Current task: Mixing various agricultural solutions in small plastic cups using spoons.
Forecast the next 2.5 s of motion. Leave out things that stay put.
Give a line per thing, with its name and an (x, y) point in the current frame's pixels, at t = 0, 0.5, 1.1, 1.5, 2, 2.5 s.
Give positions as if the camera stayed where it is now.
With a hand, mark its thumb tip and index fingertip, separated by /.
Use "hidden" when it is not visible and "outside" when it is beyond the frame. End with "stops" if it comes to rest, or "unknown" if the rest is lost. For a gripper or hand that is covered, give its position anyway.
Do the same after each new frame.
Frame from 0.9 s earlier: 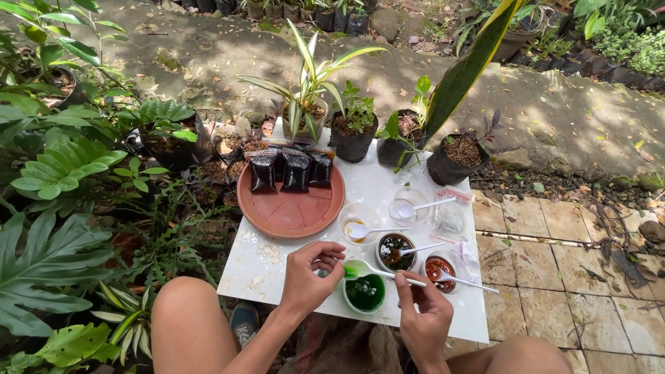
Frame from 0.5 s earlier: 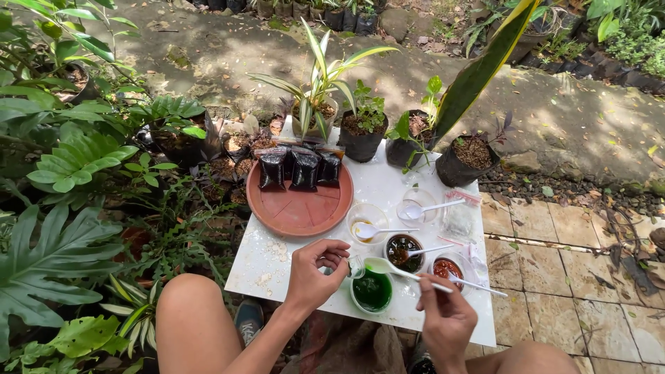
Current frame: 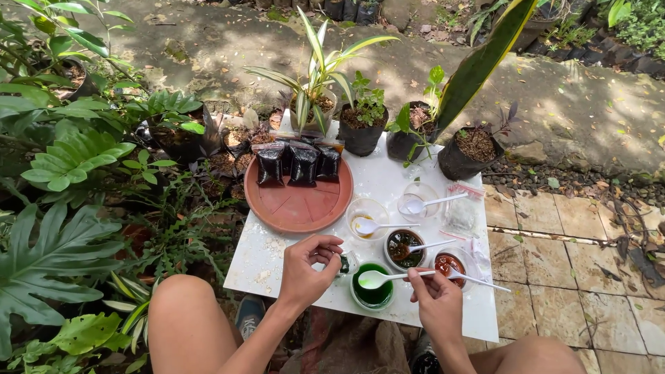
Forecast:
white plastic spoon: (397, 276) (396, 279) (415, 270) (387, 271) (404, 276) (395, 281)
right hand: (410, 271)/(407, 271) (410, 274)/(407, 273) (436, 269)/(432, 265) (396, 281)/(397, 274) (417, 277)/(414, 273) (404, 279)/(404, 294)

